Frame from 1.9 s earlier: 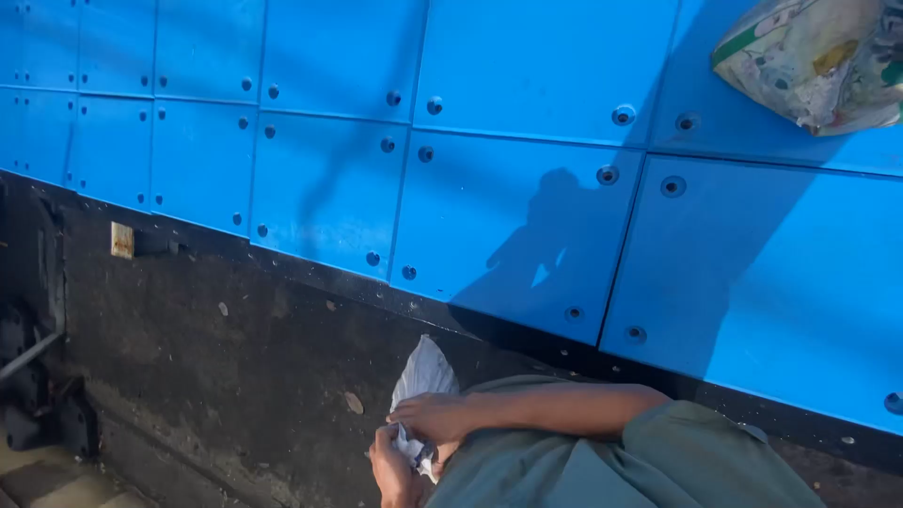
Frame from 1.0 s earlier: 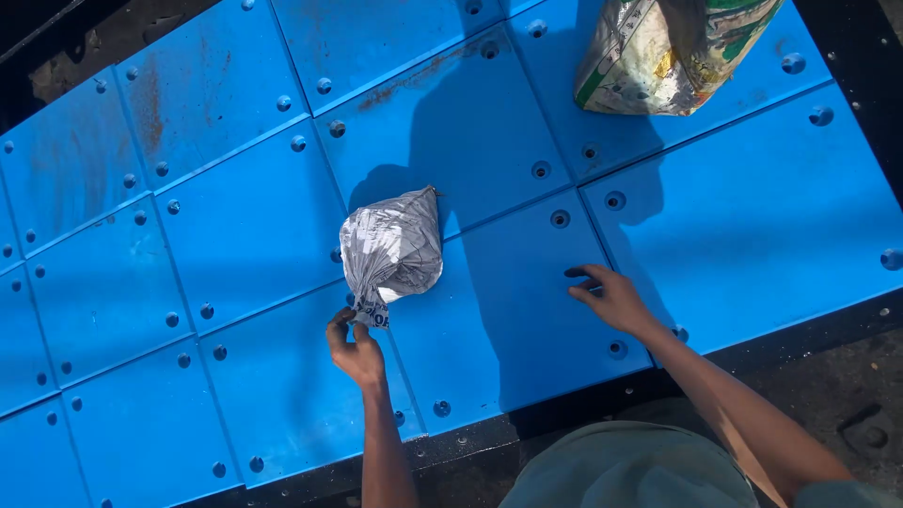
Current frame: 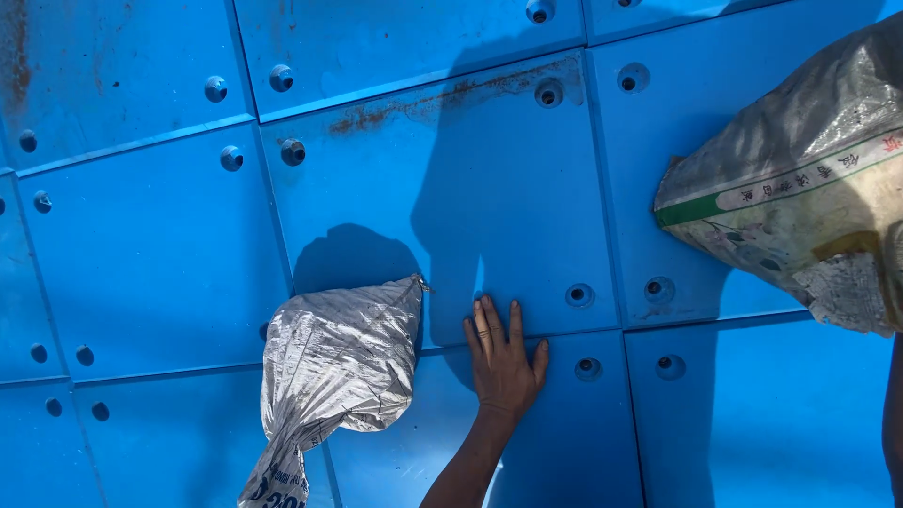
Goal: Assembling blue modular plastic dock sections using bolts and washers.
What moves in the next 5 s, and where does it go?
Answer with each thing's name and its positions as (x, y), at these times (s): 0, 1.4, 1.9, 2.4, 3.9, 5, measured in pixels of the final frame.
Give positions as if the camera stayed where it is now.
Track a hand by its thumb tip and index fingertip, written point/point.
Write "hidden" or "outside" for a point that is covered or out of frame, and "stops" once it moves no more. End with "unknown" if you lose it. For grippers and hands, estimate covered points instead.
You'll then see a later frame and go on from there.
green and white woven sack: (804, 190) (445, 247) (445, 247) (445, 247) (396, 277) (345, 264)
left hand: (544, 337)/(512, 299) (543, 313)/(516, 282) (539, 314)/(508, 279) (532, 382)/(512, 354) (457, 481)/(440, 448) (376, 271)/(377, 255)

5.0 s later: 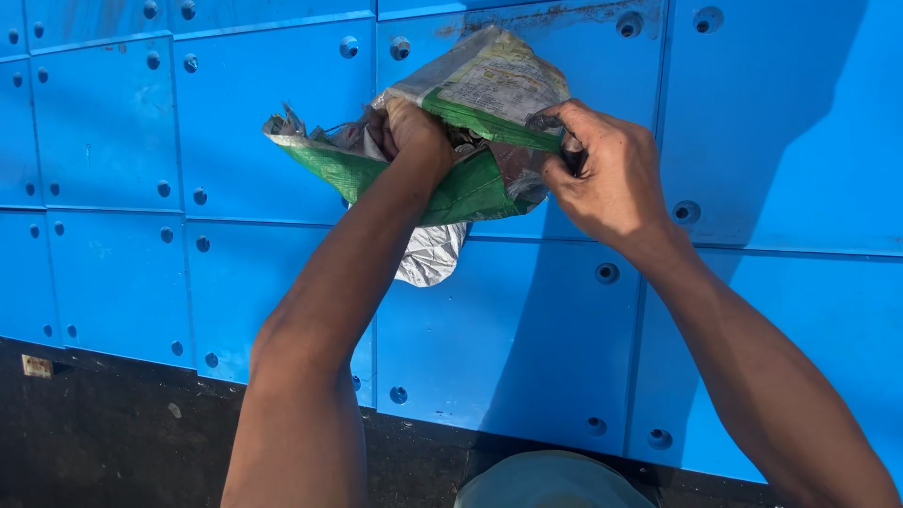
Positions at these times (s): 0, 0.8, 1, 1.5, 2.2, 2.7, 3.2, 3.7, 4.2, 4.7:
white plastic bag of bolts: (430, 254) (430, 254) (430, 254) (430, 254) (430, 254) (430, 254) (384, 209) (368, 232) (394, 244) (383, 232)
green and white woven sack: (437, 134) (414, 113) (439, 131) (422, 171) (452, 199) stops
bunch of metal washers: hidden hidden hidden hidden (387, 320) (436, 433) (365, 423) (351, 368) (325, 342) (299, 315)
left hand: (458, 151)/(458, 142) (590, 175)/(598, 170) (570, 161)/(581, 157) (404, 109)/(424, 101) (327, 280)/(381, 295) (424, 410)/(438, 421) (362, 403)/(372, 412) (338, 341)/(365, 349) (348, 285)/(351, 306) (312, 298)/(315, 317)
right hand: (557, 158)/(547, 117) (590, 409)/(591, 399) (592, 440)/(593, 430) (593, 431)/(596, 417) (626, 436)/(624, 422) (450, 387)/(455, 356) (408, 183)/(395, 153) (368, 356)/(360, 332) (417, 319)/(418, 285) (358, 257)/(358, 240)

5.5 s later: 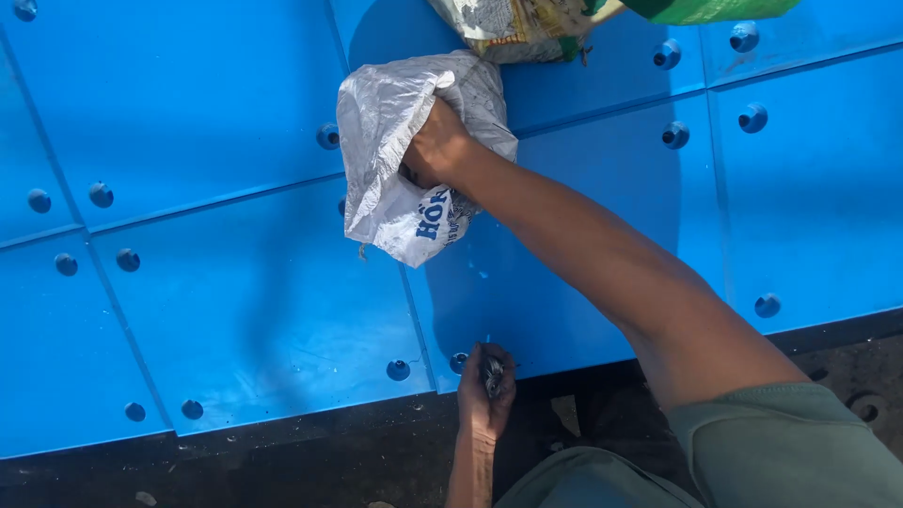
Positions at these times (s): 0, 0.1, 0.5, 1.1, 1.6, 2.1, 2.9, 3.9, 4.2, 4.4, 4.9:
white plastic bag of bolts: (409, 148) (426, 155) (418, 143) (331, 156) stops
bunch of metal washers: (492, 375) (494, 382) (493, 372) (497, 319) (502, 289) (464, 253) (371, 217) stops
steel hex bolt: hidden hidden hidden hidden hidden (655, 321) (673, 351) (672, 332) (669, 342) (667, 349) (662, 365)
steel hex bolt: hidden hidden (413, 136) (554, 288) (519, 254) (428, 178) stops
flat metal washer: hidden hidden hidden hidden hidden (598, 274) (580, 280) hidden hidden hidden hidden
left hand: (472, 347)/(493, 356) (477, 352)/(495, 360) (476, 349)/(492, 354) (525, 294)/(523, 300) (538, 257)/(527, 248) (533, 234)/(513, 229) (577, 283)/(562, 284) (710, 209)/(699, 213) (716, 212)/(707, 216) (725, 217)/(717, 220) (793, 266)/(781, 268)
right hand: (418, 158)/(390, 112) (425, 172)/(396, 133) (453, 164)/(446, 158) (553, 280)/(563, 272) (559, 261)/(564, 244) (661, 332)/(649, 320) (693, 356)/(684, 348) (670, 333)/(665, 321) (666, 334)/(661, 322) (695, 338)/(690, 323) (673, 372)/(668, 357)

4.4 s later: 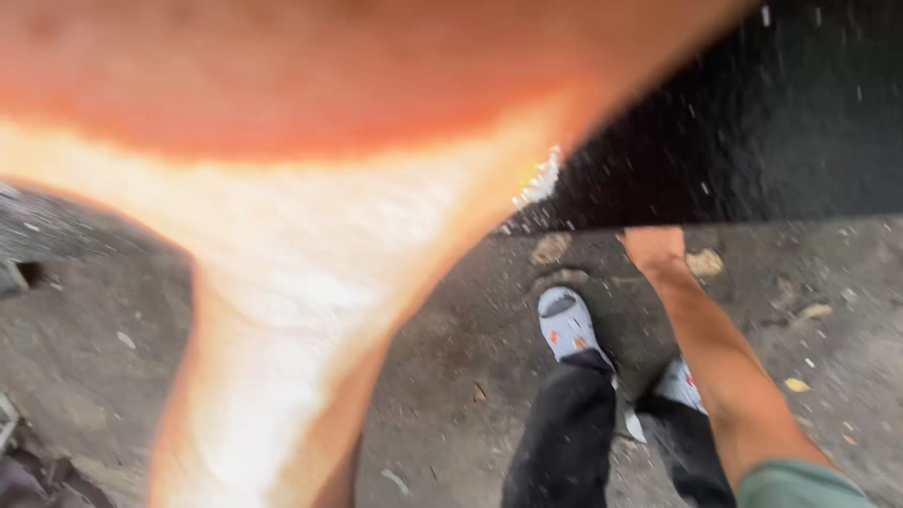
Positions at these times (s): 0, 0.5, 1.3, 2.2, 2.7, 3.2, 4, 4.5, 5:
steel hex bolt: (555, 238) (538, 255) (277, 334) (257, 255) outside outside outside outside outside
flat metal washer: hidden hidden (130, 276) (230, 254) outside outside hidden hidden outside
right hand: (611, 236)/(621, 216) (544, 266)/(553, 247) (290, 349)/(319, 324) (281, 275)/(295, 234) outside outside outside (296, 0)/outside outside

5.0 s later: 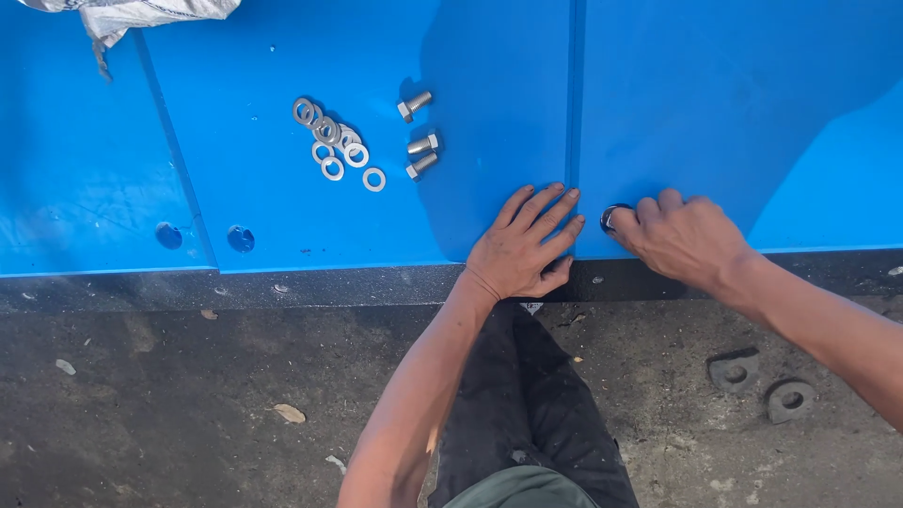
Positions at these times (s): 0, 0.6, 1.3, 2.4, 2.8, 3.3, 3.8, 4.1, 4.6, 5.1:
steel hex bolt: (611, 219) (611, 244) (632, 249) stops
steel hex bolt: (422, 165) (422, 165) (422, 165) (764, 233) outside outside outside outside outside outside
flat metal washer: (607, 222) (610, 248) hidden hidden hidden hidden hidden hidden hidden hidden
flat metal washer: (374, 179) (374, 179) (363, 221) (692, 239) (824, 161) outside outside outside outside outside
blue plastic panel: (741, 120) (741, 120) (741, 120) (741, 120) (741, 120) (741, 120) (741, 120) (788, 86) (812, 92) (854, 82)
left hand: (564, 258)/(580, 218) (420, 224)/(400, 209) (367, 226)/(363, 215) (669, 261)/(669, 246) (817, 207)/(809, 179) (869, 212)/(829, 207) outside outside outside outside
right hand: (624, 231)/(641, 221) (652, 255)/(635, 242) (539, 296)/(516, 271) (688, 277)/(696, 253) (815, 204)/(823, 176) (867, 231)/(898, 201) outside outside outside outside

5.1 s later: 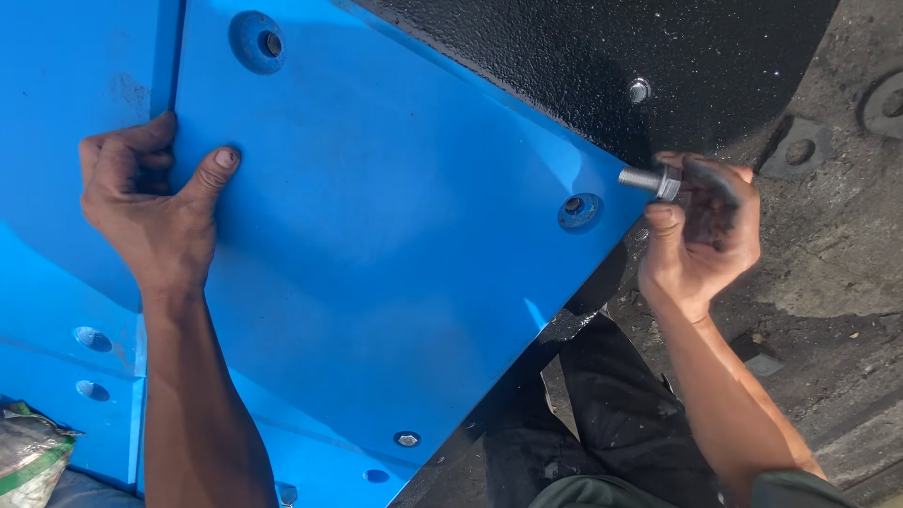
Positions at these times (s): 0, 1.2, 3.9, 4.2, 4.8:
steel hex bolt: (650, 181) (553, 227) hidden hidden (568, 360)
flat metal washer: (666, 182) (582, 214) hidden hidden hidden
flat metal washer: hidden hidden (282, 492) (285, 472) (302, 483)
blue plastic panel: (367, 219) (408, 209) (318, 363) stops
left hand: (245, 163)/(181, 135) (262, 146)/(213, 132) (302, 487)/(285, 493) (293, 469)/(278, 475) (324, 467)/(326, 464)
right hand: (680, 204)/(704, 166) (623, 232)/(582, 214) unknown

